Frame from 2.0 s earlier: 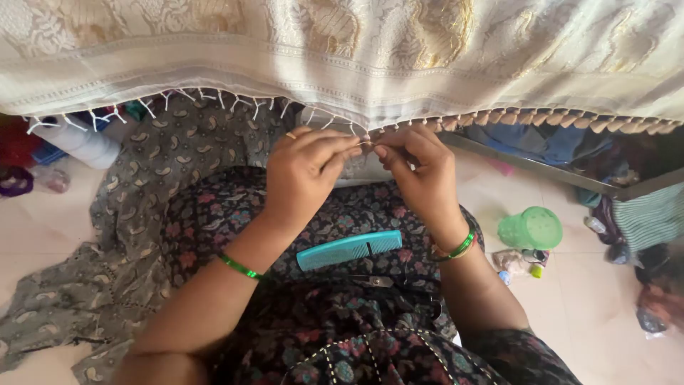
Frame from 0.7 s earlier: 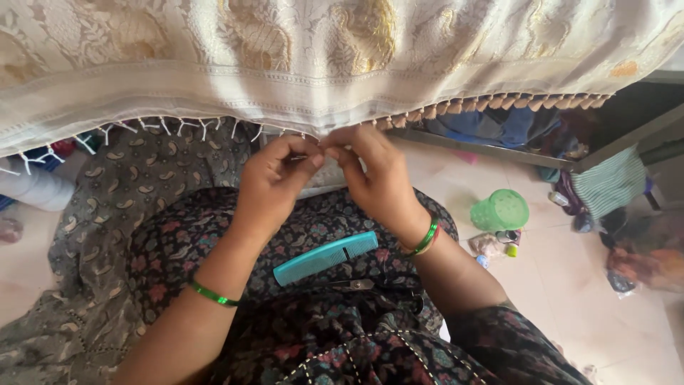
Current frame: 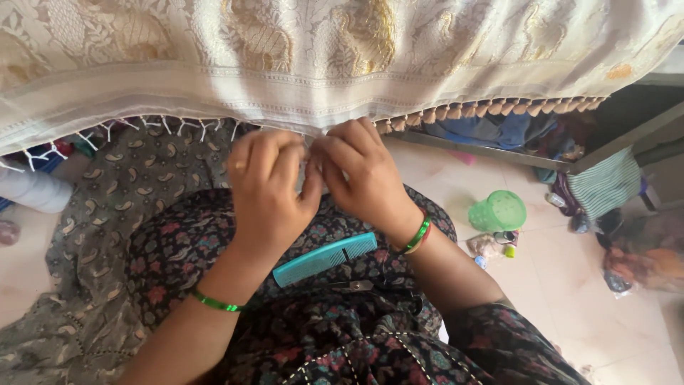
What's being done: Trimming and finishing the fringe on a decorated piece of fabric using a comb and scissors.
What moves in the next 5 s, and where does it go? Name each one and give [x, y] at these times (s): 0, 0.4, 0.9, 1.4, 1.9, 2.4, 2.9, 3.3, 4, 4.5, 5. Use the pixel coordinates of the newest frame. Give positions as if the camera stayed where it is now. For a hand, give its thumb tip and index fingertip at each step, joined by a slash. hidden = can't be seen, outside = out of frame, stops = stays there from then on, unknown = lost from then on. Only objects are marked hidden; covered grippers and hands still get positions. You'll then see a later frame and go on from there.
black-handled scissors: [367, 286] [367, 286] [367, 286] [367, 286] [367, 286] [367, 286] [355, 299] [411, 281] [351, 207] [366, 221] [375, 271]
cream embroidered fabric with tassel fringe: [312, 64] [315, 62] [318, 63] [317, 60] [315, 61] [301, 69] [289, 71] [270, 75] [259, 77] [264, 70] [289, 59]
left hand: [312, 160]/[303, 152] [325, 154]/[319, 151] [318, 160]/[320, 156] [310, 146]/[301, 152] [305, 168]/[301, 170] [307, 173]/[307, 174] [298, 164]/[296, 164] [290, 158]/[282, 158] [264, 154]/[259, 157] [271, 139]/[270, 141] [290, 135]/[287, 132]
right hand: [323, 159]/[315, 144] [334, 156]/[333, 147] [326, 171]/[328, 148] [357, 153]/[361, 153] [341, 171]/[344, 168] [339, 224]/[341, 221] [400, 315]/[386, 297] [443, 301]/[424, 283] [384, 248]/[394, 246] [385, 259]/[390, 245] [417, 286]/[408, 275]

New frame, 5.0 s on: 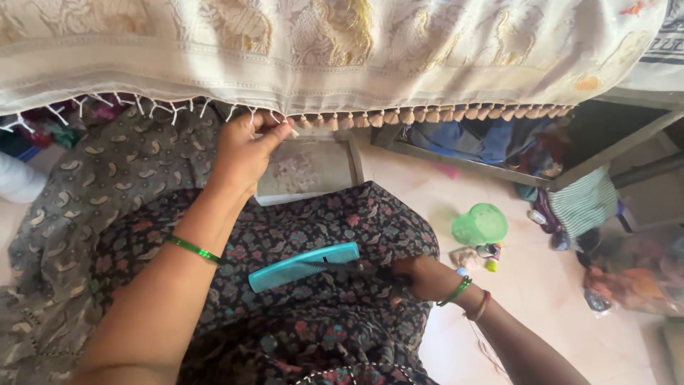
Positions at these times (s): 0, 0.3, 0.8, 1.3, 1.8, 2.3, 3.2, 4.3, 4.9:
black-handled scissors: [363, 272] [390, 221] [387, 184] [349, 157] [328, 150] [327, 152] [379, 269] [344, 287] [344, 287]
cream embroidered fabric with tassel fringe: [294, 56] [288, 61] [261, 70] [263, 70] [264, 70] [276, 55] [334, 45] stops
left hand: [289, 129]/[286, 126] [295, 133]/[294, 122] [284, 131]/[290, 134] [283, 144]/[292, 142] [281, 146]/[289, 147] [281, 144]/[288, 144] [272, 173]/[276, 176] [299, 153]/[309, 154] [317, 158]/[316, 170]
right hand: [404, 289]/[396, 279] [405, 263]/[411, 245] [402, 235]/[420, 210] [371, 206]/[394, 180] [350, 199]/[378, 169] [350, 200]/[373, 169] [408, 304]/[402, 280] [316, 175]/[310, 178] [322, 173]/[312, 183]

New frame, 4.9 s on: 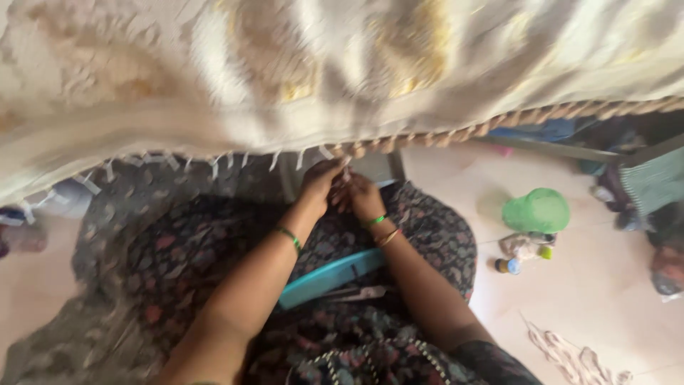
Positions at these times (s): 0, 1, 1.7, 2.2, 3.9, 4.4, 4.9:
cream embroidered fabric with tassel fringe: [321, 73] [321, 73] [321, 73] [321, 73] [343, 68] [349, 59] [357, 47]
grey rectangular tray: [344, 171] [323, 177] [300, 175] [302, 177] [288, 171] stops
left hand: [342, 161]/[342, 172] [279, 193]/[268, 189] [314, 209]/[313, 208] [307, 200]/[301, 208] unknown
right hand: [348, 175]/[338, 185] [348, 185]/[346, 186] [328, 210]/[328, 208] [470, 175]/[480, 155] outside unknown

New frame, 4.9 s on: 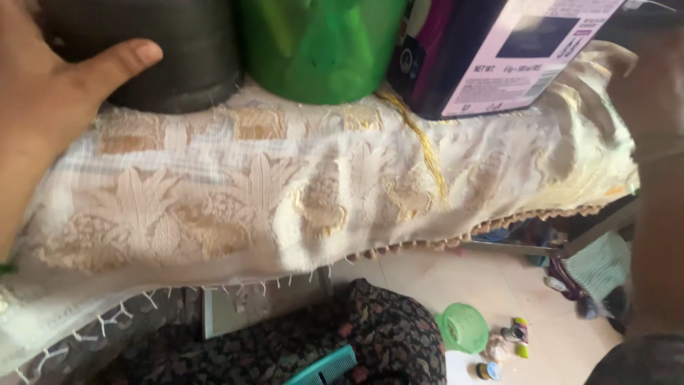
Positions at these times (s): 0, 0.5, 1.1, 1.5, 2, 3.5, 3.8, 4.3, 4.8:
black-handled scissors: outside outside outside outside outside [414, 319] [411, 317] [412, 341] [383, 376]
cream embroidered fabric with tassel fringe: [317, 195] [324, 190] [302, 212] [324, 186] [322, 183] [312, 193] [313, 197] [315, 178] [323, 172]
left hand: [142, 64]/[98, 21] [126, 153]/[41, 96] [294, 351]/[297, 343] [358, 249]/[361, 242] [357, 244]/[361, 243] [357, 247]/[365, 245] [356, 250]/[363, 246] [362, 245]/[363, 238] [362, 246]/[363, 239]

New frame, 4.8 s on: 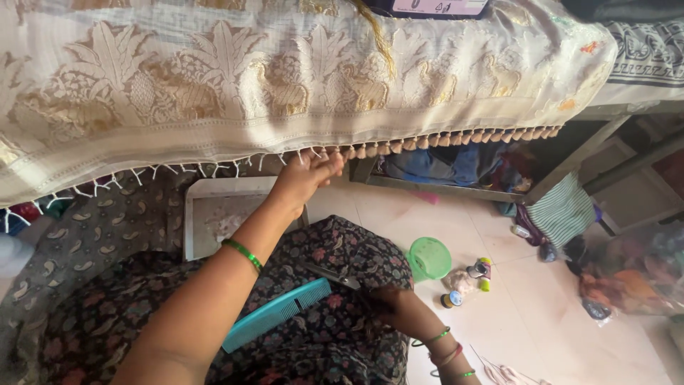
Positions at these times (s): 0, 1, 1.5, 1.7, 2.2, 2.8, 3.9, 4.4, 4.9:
black-handled scissors: [353, 284] hidden hidden hidden hidden [367, 286] stops
pale pink thread bundle: hidden hidden hidden hidden hidden hidden [379, 252] [342, 285] [337, 268]
left hand: [337, 162]/[339, 158] [328, 265]/[348, 259] [319, 256]/[319, 278] [313, 252]/[312, 273] [298, 252]/[310, 248] [262, 259]/[269, 263] [363, 266]/[370, 247] [337, 274]/[334, 268] [340, 278]/[343, 267]
right hand: [381, 317]/[373, 294] [319, 276]/[314, 275] [312, 276]/[304, 267] [315, 269]/[302, 265] [312, 270]/[307, 272] [464, 327]/[452, 310] [390, 268]/[388, 257] [343, 263]/[342, 258] [342, 255]/[341, 253]

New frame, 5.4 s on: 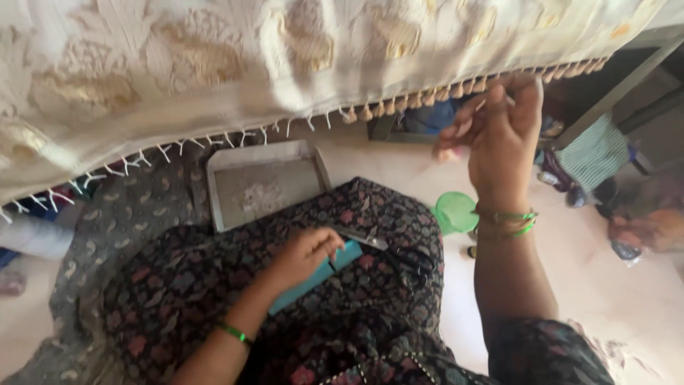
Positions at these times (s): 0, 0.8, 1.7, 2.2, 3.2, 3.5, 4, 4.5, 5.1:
turquoise comb: [316, 277] [308, 285] [461, 209] [452, 195] [410, 249] [439, 225] [436, 221] [446, 213] [356, 288]
pale pink thread bundle: [333, 248] [246, 218] [255, 211] [397, 193] [406, 231] [398, 234] [387, 241] [335, 241] [347, 250]
left hand: [336, 243]/[337, 250] [240, 215]/[248, 214] [254, 209]/[257, 205] [400, 194]/[400, 193] [380, 248]/[378, 249] [376, 249]/[373, 250] [363, 255]/[361, 257] [311, 229]/[311, 228] [336, 229]/[334, 208]
right hand: [496, 88]/[495, 86] [321, 292]/[301, 275] [456, 234]/[471, 217] [453, 209]/[462, 192] [428, 262]/[425, 249] [444, 239]/[453, 231] [436, 245]/[440, 238] [448, 234]/[457, 223] [339, 212]/[335, 207]

